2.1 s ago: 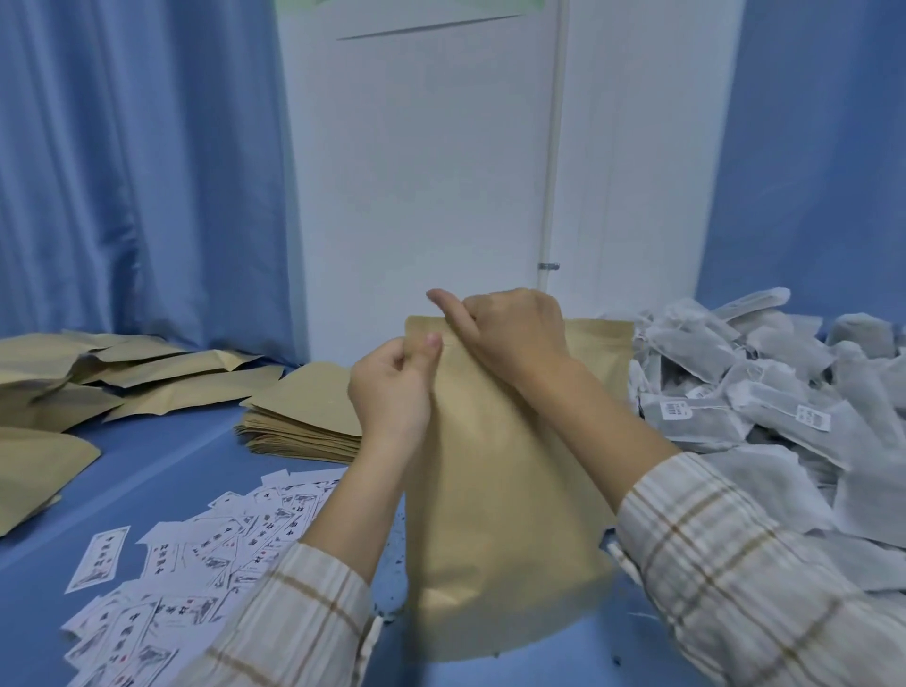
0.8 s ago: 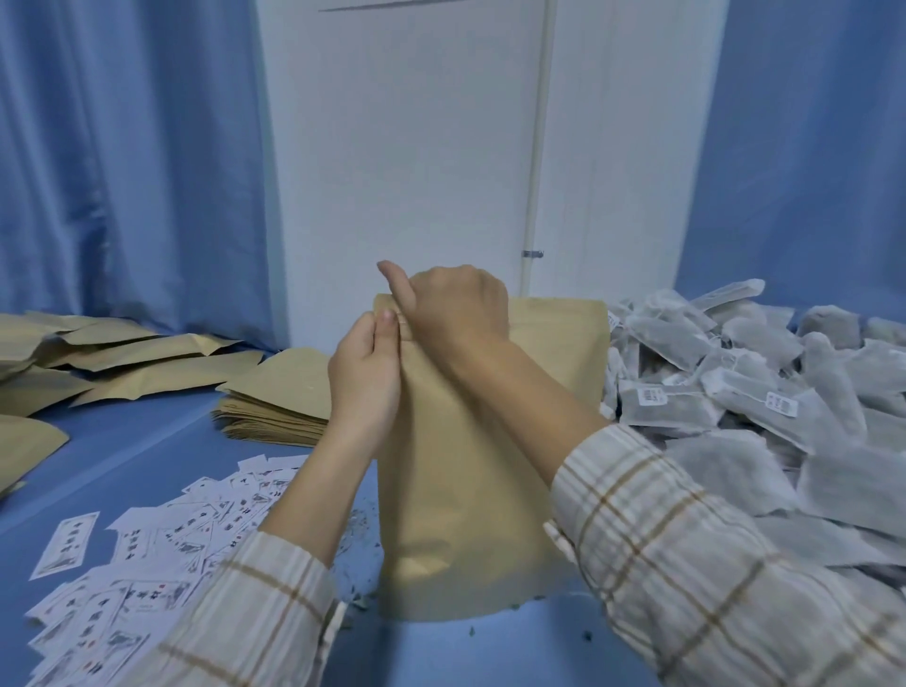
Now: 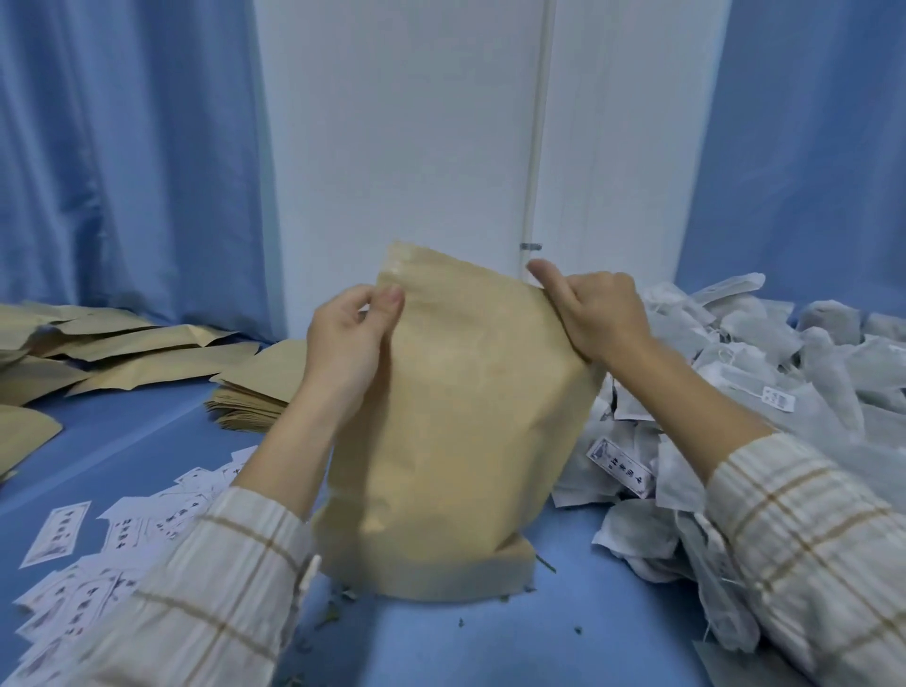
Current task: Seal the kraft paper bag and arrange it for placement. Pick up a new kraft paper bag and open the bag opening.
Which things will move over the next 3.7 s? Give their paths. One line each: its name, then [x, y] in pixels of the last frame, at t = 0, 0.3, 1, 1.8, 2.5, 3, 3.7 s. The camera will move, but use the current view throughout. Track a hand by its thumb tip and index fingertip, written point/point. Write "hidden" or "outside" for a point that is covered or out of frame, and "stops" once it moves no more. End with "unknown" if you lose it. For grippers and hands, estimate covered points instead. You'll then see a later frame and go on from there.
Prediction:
kraft paper pouch: [453, 425] [430, 376] [35, 440] stops
kraft paper pouch with window: [269, 370] [269, 370] [269, 370] [317, 380] [351, 386] [320, 518] [329, 545]
left hand: [395, 284]/[399, 319] [280, 304]/[300, 320] [162, 421]/[229, 406] [307, 419]/[313, 438] [298, 429]/[361, 358] [461, 495]/[450, 488] [436, 511]/[444, 507]
right hand: [536, 259]/[584, 317] [571, 360]/[545, 377] [108, 295]/[120, 350] [376, 437]/[365, 426] [461, 361]/[415, 377] [437, 508]/[427, 509] [434, 516]/[427, 513]

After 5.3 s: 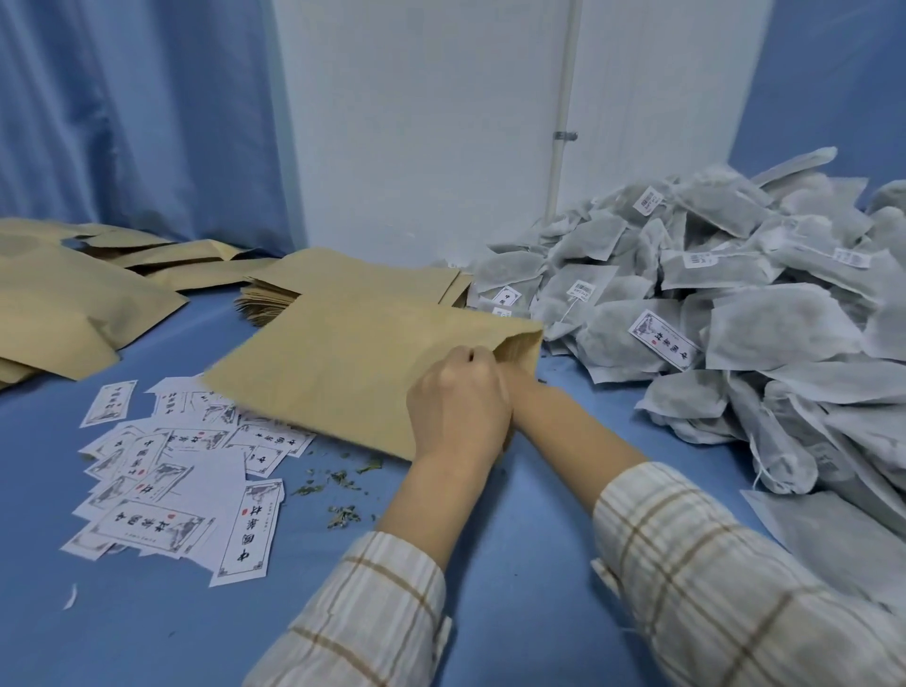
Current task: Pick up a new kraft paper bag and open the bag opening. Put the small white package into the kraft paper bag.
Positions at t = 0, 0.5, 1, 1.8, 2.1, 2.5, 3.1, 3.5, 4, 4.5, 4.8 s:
kraft paper pouch with window: [368, 368] [399, 397] [385, 402] [433, 532] [437, 598] [386, 583] [330, 571] [468, 579] [503, 593] [451, 574] [464, 567]
small white sachet: hidden hidden hidden outside outside [755, 590] [675, 464] hidden hidden hidden hidden
small white sachet: hidden hidden hidden outside outside outside outside outside outside outside [884, 600]
left hand: [479, 405]/[481, 403] [541, 357]/[533, 333] [490, 345]/[499, 336] [574, 481]/[590, 468] [607, 540]/[632, 523] [553, 486]/[575, 480] [509, 445]/[511, 421] [640, 476]/[664, 466] [711, 530]/[706, 500] [644, 472]/[644, 457] [643, 449]/[643, 428]

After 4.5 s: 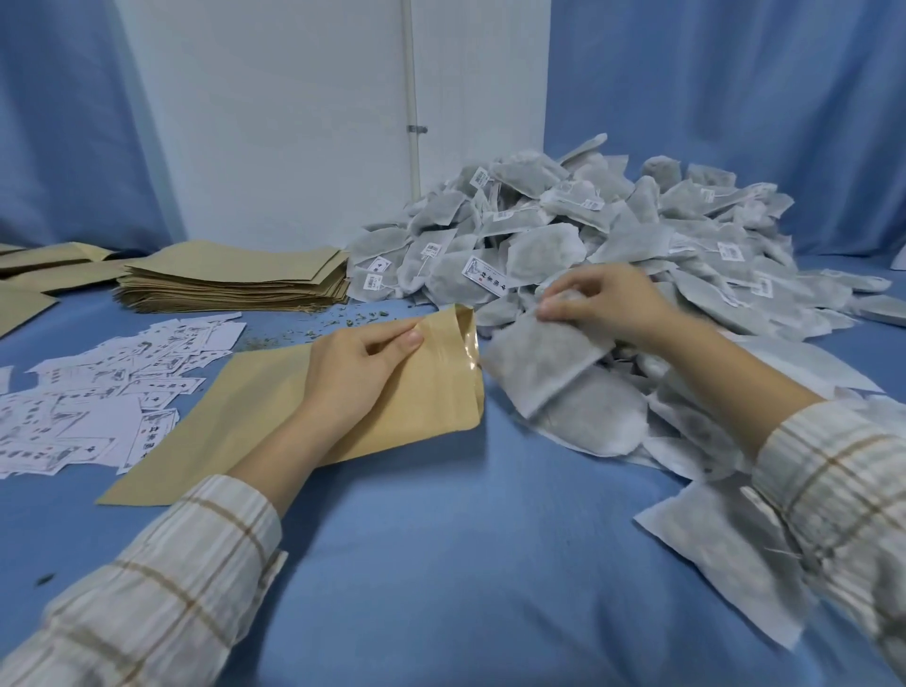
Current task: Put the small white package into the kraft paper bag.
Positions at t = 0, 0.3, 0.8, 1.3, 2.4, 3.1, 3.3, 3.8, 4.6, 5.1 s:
kraft paper pouch with window: [300, 408] [309, 403] [314, 401] [315, 412] [295, 373] [294, 347] [288, 345] [311, 321] [284, 325] [283, 331]
small white sachet: [545, 357] [499, 339] hidden hidden hidden hidden hidden hidden hidden hidden
small white sachet: hidden hidden hidden hidden hidden [458, 295] [454, 281] [440, 267] hidden hidden
small white sachet: hidden hidden hidden hidden hidden hidden [468, 341] [467, 351] [464, 368] [442, 275]
left hand: [421, 327]/[422, 319] [416, 312]/[420, 302] [426, 312]/[431, 307] [443, 335]/[442, 324] [395, 280]/[395, 273] [386, 277]/[387, 270] [378, 272]/[378, 265] [385, 255]/[385, 239] [358, 255]/[357, 241] [363, 263]/[363, 250]
right hand: [532, 310]/[539, 300] [480, 312]/[491, 313] [443, 371]/[445, 384] [547, 386]/[527, 366] [478, 315]/[466, 300] [430, 295]/[437, 292] [468, 247]/[462, 264] [429, 273]/[436, 276] [446, 372]/[454, 349] [439, 272]/[449, 264]

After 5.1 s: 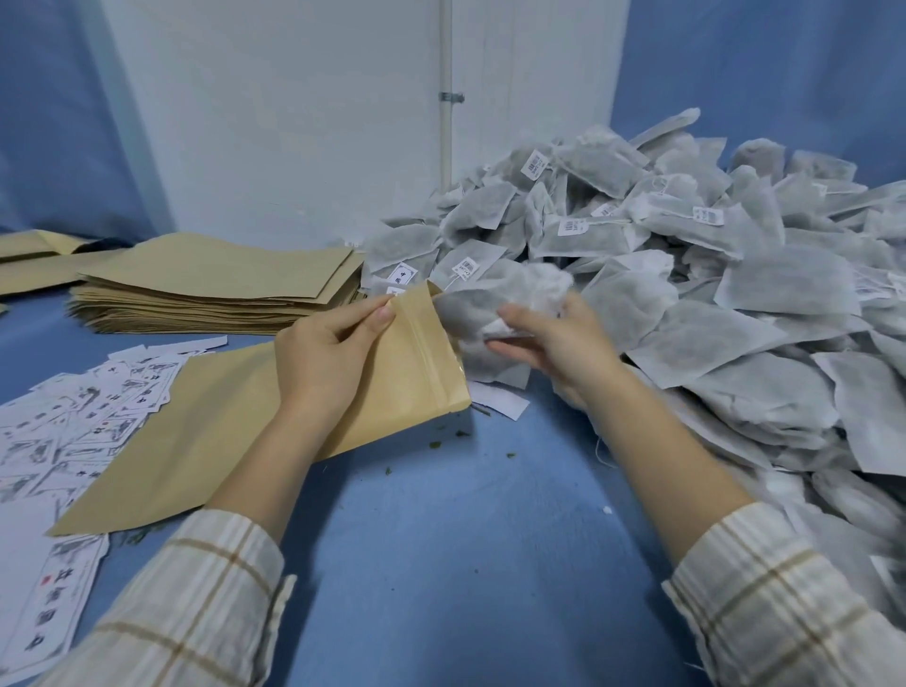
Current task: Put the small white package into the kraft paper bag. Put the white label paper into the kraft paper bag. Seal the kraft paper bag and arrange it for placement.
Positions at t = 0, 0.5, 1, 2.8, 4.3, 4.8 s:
kraft paper pouch with window: [269, 411] [324, 377] [193, 432] [315, 382] [343, 279] [340, 297]
left hand: [389, 303]/[389, 284] [451, 306]/[457, 289] [328, 319]/[328, 306] [466, 463]/[470, 308] [186, 55]/[209, 109] [186, 103]/[191, 150]
right hand: [497, 314]/[509, 298] [442, 353]/[425, 350] [389, 366]/[381, 348] [440, 313]/[421, 314] [444, 44]/[439, 82] [408, 103]/[455, 68]

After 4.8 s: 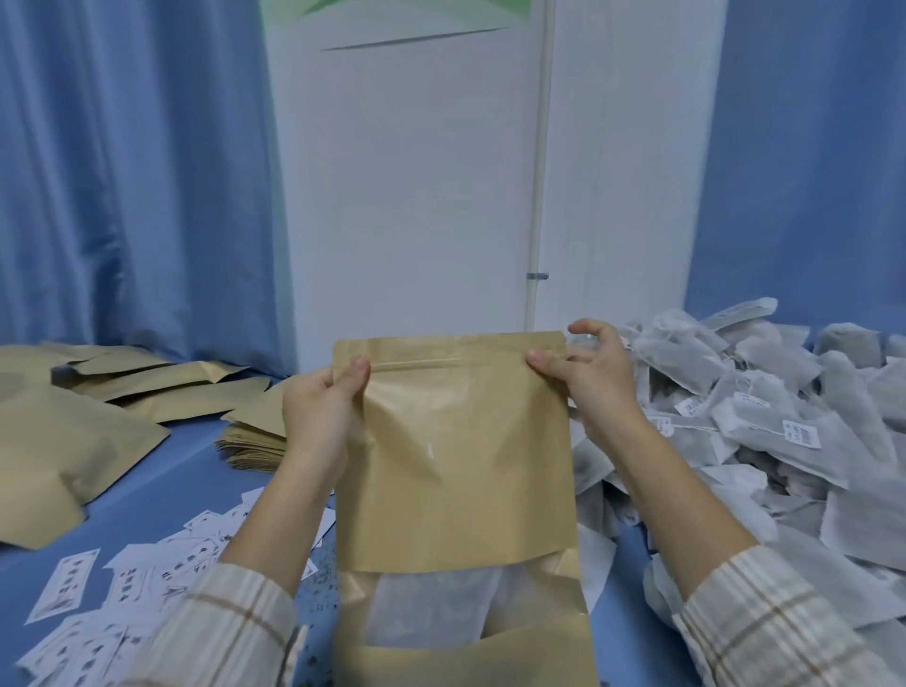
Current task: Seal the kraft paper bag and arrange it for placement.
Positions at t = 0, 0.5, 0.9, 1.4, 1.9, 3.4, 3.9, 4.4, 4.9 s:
kraft paper pouch with window: [457, 510] [469, 509] [480, 513] [449, 517] [452, 520] [478, 525] [394, 520] [438, 533] [450, 544]
left hand: [365, 354]/[363, 388] [387, 346]/[367, 402] [386, 352]/[383, 399] [383, 353]/[381, 369] [378, 361]/[376, 363] [375, 353]/[396, 367] [293, 357]/[312, 372] [367, 365]/[365, 375] [394, 368]/[330, 320]
right hand: [523, 352]/[561, 325] [405, 311]/[438, 351] [379, 305]/[425, 355] [395, 362]/[423, 362] [394, 375]/[406, 357] [360, 316]/[405, 340] [485, 364]/[498, 376] [489, 348]/[498, 373] [490, 365]/[533, 335]

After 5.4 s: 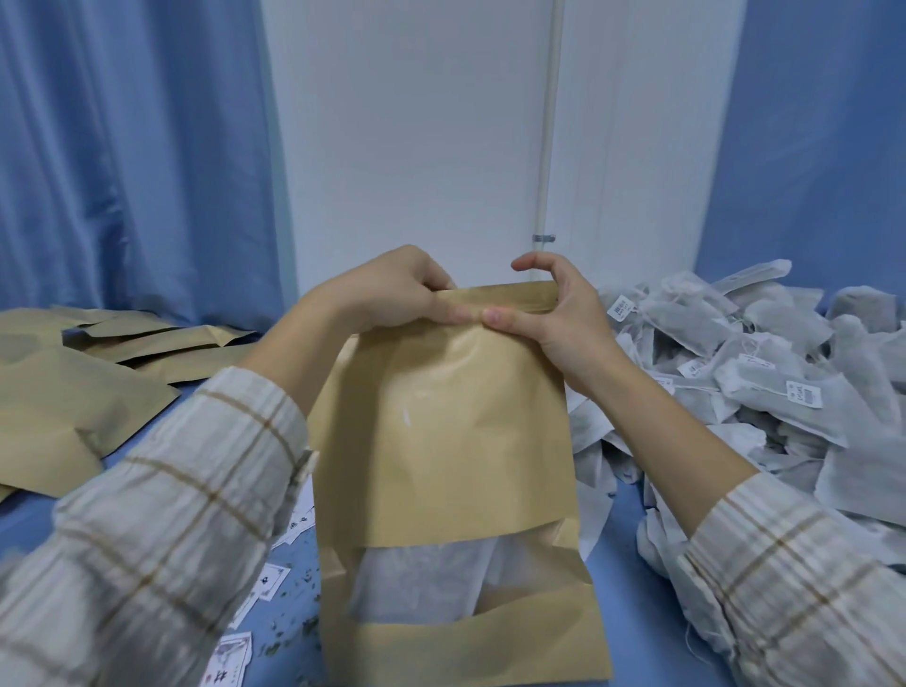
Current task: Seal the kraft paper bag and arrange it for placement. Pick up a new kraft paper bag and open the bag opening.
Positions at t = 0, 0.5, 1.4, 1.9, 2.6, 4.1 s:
kraft paper pouch with window: [450, 484] [448, 480] [460, 484] [469, 461] [373, 425] outside
flat kraft paper pouch: [263, 365] [263, 365] [263, 365] [263, 365] [263, 365] [329, 378]
left hand: [477, 313]/[464, 319] [458, 324]/[413, 330] [413, 331]/[374, 329] [389, 313]/[376, 319] [301, 472]/[304, 475] [306, 399]/[317, 419]
right hand: [478, 309]/[511, 262] [485, 314]/[508, 264] [450, 328]/[457, 327] [427, 326]/[437, 295] [446, 402]/[434, 396] [359, 429]/[353, 422]

